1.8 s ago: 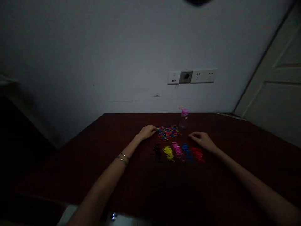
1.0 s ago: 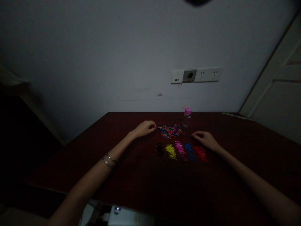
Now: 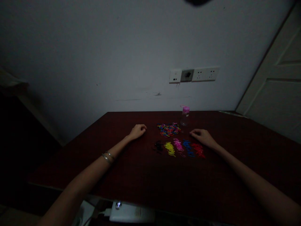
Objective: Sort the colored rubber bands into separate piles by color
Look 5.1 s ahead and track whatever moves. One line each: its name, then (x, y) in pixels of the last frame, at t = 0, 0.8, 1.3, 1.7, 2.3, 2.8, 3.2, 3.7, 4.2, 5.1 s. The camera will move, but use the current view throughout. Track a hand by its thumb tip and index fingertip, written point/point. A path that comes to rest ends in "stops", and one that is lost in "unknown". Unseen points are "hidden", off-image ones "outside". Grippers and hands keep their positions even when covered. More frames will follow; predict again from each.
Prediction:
black rubber band: hidden hidden hidden (179, 130) (182, 128) (174, 129) (174, 130) (183, 127) (180, 131) (162, 144)
left hand: (144, 129)/(147, 129) (140, 129)/(142, 128) (140, 129)/(142, 128) (140, 129)/(142, 128) (140, 128)/(142, 127) (171, 130)/(170, 131) (173, 130)/(174, 131) (168, 128)/(168, 130) (156, 123)/(157, 124) (152, 122)/(153, 124)
right hand: (192, 133)/(190, 134) (181, 133)/(181, 134) (181, 133)/(181, 133) (181, 132)/(181, 133) (184, 129)/(183, 130) (177, 130)/(176, 130) (177, 130)/(175, 130) (186, 128)/(184, 128) (183, 132)/(181, 132) (167, 145)/(166, 145)

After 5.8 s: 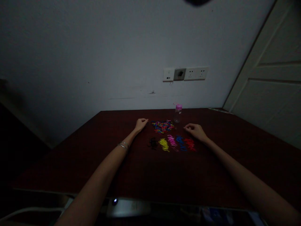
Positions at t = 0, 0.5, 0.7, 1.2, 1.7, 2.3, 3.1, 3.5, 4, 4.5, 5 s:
black rubber band: hidden hidden hidden hidden (154, 124) (154, 121) (156, 118) (155, 132) (155, 141) hidden hidden
left hand: (148, 120)/(148, 123) (151, 125)/(151, 123) (151, 126)/(152, 124) (155, 126)/(152, 126) (153, 125)/(153, 125) (152, 121)/(154, 121) (155, 117)/(156, 117) (153, 133)/(155, 133) (154, 141)/(155, 140) (143, 118)/(142, 122) (139, 120)/(140, 122)
right hand: (185, 129)/(185, 130) (184, 131)/(184, 132) (184, 131)/(184, 132) (184, 131)/(184, 132) (185, 132)/(184, 132) (184, 132)/(184, 132) (185, 131)/(184, 132) (184, 132)/(184, 132) (184, 131)/(184, 132) (184, 130)/(183, 130) (172, 133)/(171, 133)

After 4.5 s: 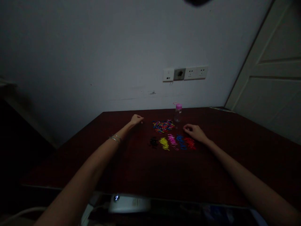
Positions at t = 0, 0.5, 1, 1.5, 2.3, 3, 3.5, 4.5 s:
red rubber band: hidden hidden hidden (166, 129) (175, 124) (192, 138) hidden hidden
left hand: (144, 118)/(143, 122) (140, 120)/(141, 122) (140, 121)/(142, 122) (141, 121)/(142, 122) (142, 121)/(143, 123) (142, 122)/(143, 123) (143, 122)/(144, 124) (153, 128)/(154, 127)
right hand: (185, 130)/(184, 130) (173, 133)/(172, 132) (169, 132)/(168, 132) (169, 131)/(168, 132) (177, 124)/(178, 126) (193, 137)/(193, 138) (184, 126)/(187, 128) (185, 127)/(187, 129)

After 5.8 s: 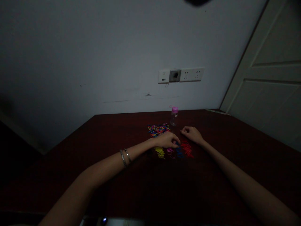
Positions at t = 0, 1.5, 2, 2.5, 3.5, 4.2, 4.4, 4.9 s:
left hand: (177, 147)/(180, 145) (179, 145)/(180, 147) (180, 146)/(181, 147) (174, 142)/(177, 144) (140, 120)/(141, 122) stops
right hand: (182, 131)/(183, 134) (182, 132)/(184, 134) (182, 131)/(184, 135) (182, 131)/(184, 134) (179, 132)/(180, 134) (165, 136)/(166, 137) (167, 136)/(166, 137) (168, 130)/(168, 132)

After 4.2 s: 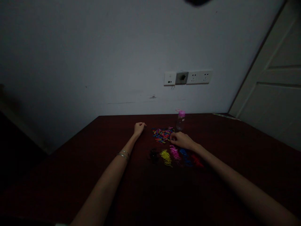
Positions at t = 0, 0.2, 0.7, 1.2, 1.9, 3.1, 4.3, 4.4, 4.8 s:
yellow rubber band: (169, 139) (169, 139) (172, 135) (168, 132) (170, 138) hidden hidden hidden hidden
left hand: (144, 124)/(146, 126) (144, 124)/(146, 126) (144, 124)/(146, 126) (144, 124)/(146, 126) (144, 124)/(146, 126) (149, 127)/(149, 128) (150, 129)/(151, 129) (151, 129)/(151, 129) (151, 125)/(152, 125)
right hand: (171, 140)/(171, 141) (173, 140)/(172, 141) (174, 135)/(174, 136) (171, 133)/(170, 134) (173, 138)/(173, 141) (185, 134)/(187, 140) stops

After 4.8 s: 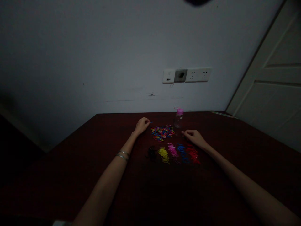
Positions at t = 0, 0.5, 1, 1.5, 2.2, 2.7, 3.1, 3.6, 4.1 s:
blue rubber band: (151, 122) (172, 131) (181, 146) hidden hidden hidden hidden hidden hidden
red rubber band: hidden hidden hidden hidden hidden (174, 132) (174, 131) (176, 133) (181, 133)
left hand: (149, 123)/(150, 123) (169, 130)/(170, 130) (179, 145)/(181, 146) (165, 128)/(166, 128) (148, 123)/(148, 124) stops
right hand: (182, 132)/(185, 138) (182, 132)/(184, 138) (182, 132)/(185, 139) (182, 133)/(185, 139) (180, 137)/(178, 136) (176, 134)/(175, 134) (176, 131)/(176, 132) (179, 133)/(179, 135) (185, 133)/(185, 135)

